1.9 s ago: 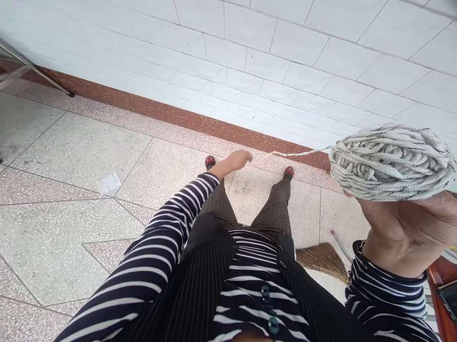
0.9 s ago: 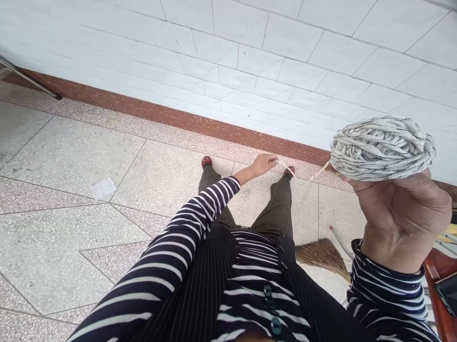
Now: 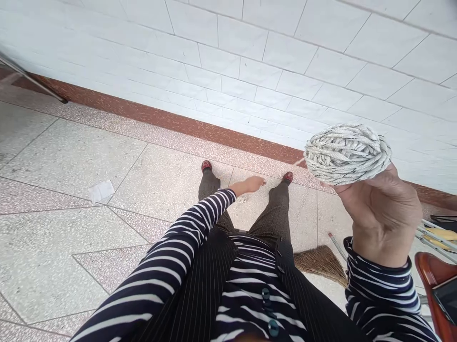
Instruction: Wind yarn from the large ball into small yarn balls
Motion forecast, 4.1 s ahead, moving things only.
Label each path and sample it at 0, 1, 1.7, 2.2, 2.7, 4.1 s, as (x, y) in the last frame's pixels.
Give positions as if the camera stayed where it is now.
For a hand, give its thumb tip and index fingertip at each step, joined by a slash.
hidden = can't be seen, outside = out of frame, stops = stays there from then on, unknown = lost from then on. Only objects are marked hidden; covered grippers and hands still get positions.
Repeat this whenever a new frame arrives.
white speckled yarn ball: (348, 154) (325, 161) (311, 156) (294, 154) (267, 195) (318, 178)
left hand: (260, 184)/(264, 186) (262, 166)/(266, 167) (274, 191)/(270, 196) (266, 192)/(260, 202) (260, 181)/(257, 187) (257, 199)/(256, 199)
right hand: (357, 170)/(368, 140) (331, 174)/(335, 143) (313, 167)/(323, 145) (287, 167)/(296, 146) (274, 201)/(266, 182) (323, 188)/(323, 171)

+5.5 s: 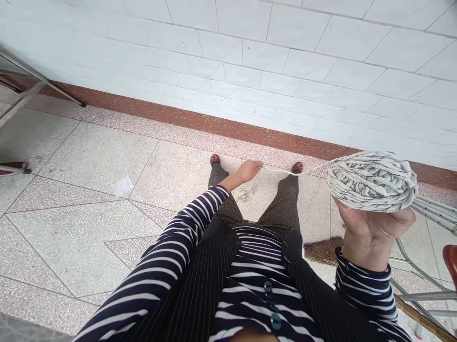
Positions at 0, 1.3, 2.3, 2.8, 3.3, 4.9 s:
white speckled yarn ball: (372, 181) (313, 176) (347, 175) (345, 168) (351, 174) (335, 172)
left hand: (259, 167)/(264, 167) (259, 189)/(260, 191) (251, 174)/(255, 177) (258, 183)/(257, 186) (267, 174)/(271, 175) (265, 165)/(267, 169)
right hand: (382, 190)/(391, 152) (328, 188)/(319, 152) (365, 185)/(361, 146) (352, 183)/(359, 141) (369, 183)/(370, 146) (345, 188)/(341, 144)

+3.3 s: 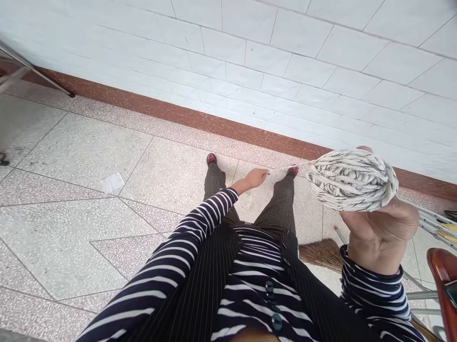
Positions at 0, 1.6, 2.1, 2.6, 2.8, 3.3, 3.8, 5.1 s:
white speckled yarn ball: (353, 180) (338, 177) (329, 173) (338, 169) (332, 167) (321, 163) (333, 161) (271, 190)
left hand: (265, 176)/(268, 177) (263, 167)/(265, 170) (249, 191)/(248, 194) (259, 172)/(262, 175) (252, 178)/(257, 182) (279, 186)/(282, 180) (278, 170)/(278, 177) (267, 184)/(268, 187)
right hand: (371, 189)/(372, 154) (348, 193)/(345, 150) (332, 188)/(332, 148) (348, 182)/(344, 144) (339, 181)/(339, 144) (327, 172)/(323, 141) (339, 172)/(335, 145) (273, 194)/(268, 180)

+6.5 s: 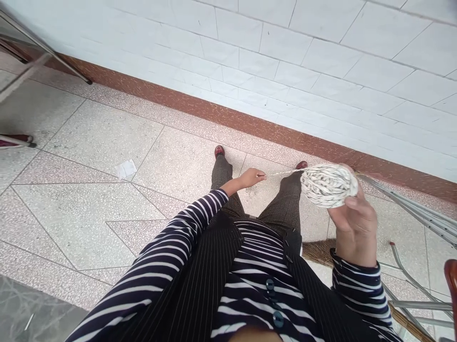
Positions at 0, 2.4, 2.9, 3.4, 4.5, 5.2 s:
white speckled yarn ball: (328, 185) (421, 142) hidden hidden (288, 131) (272, 173)
right hand: (337, 195)/(336, 168) (448, 164)/outside unknown

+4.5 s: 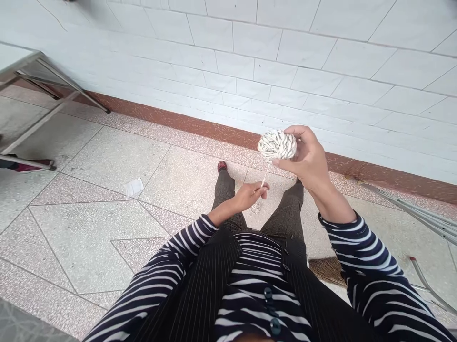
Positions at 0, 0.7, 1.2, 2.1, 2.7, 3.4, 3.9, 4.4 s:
white speckled yarn ball: (278, 145) (270, 184) (274, 181) (299, 167) (377, 156) (369, 158) (434, 138) (383, 142)
left hand: (266, 187)/(268, 192) (265, 174)/(266, 176) (261, 173)/(263, 173) (269, 186)/(268, 192) (246, 180)/(250, 178) (278, 188)/(273, 193) (243, 173)/(244, 178) (246, 189)/(246, 188)
right hand: (272, 163)/(284, 136) (269, 187)/(267, 173) (276, 191)/(272, 168) (305, 172)/(297, 145) (382, 165)/(408, 132) (382, 169)/(403, 135) outside unknown

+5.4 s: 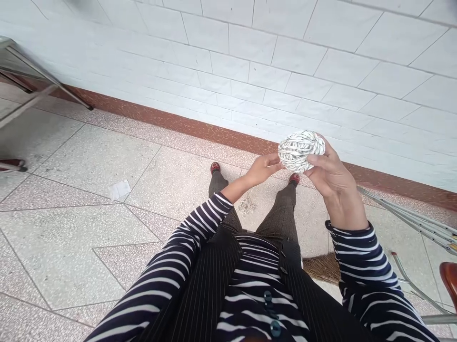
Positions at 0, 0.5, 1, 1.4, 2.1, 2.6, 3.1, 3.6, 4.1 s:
white speckled yarn ball: (301, 151) (301, 157) (321, 149) (286, 160) (282, 155) (266, 195) (263, 203) (291, 205) (315, 199)
left hand: (285, 166)/(286, 162) (249, 173)/(249, 181) (248, 186)/(250, 184) (275, 164)/(276, 167) (257, 199)/(259, 202) (255, 177)/(255, 184) (259, 188)/(259, 192) (254, 191)/(255, 196) (256, 188)/(255, 191)
right hand: (303, 158)/(308, 136) (304, 163)/(308, 142) (322, 165)/(332, 125) (285, 171)/(293, 148) (276, 164)/(285, 148) (269, 201)/(263, 185) (261, 209)/(260, 193) (294, 215)/(287, 192) (319, 209)/(312, 182)

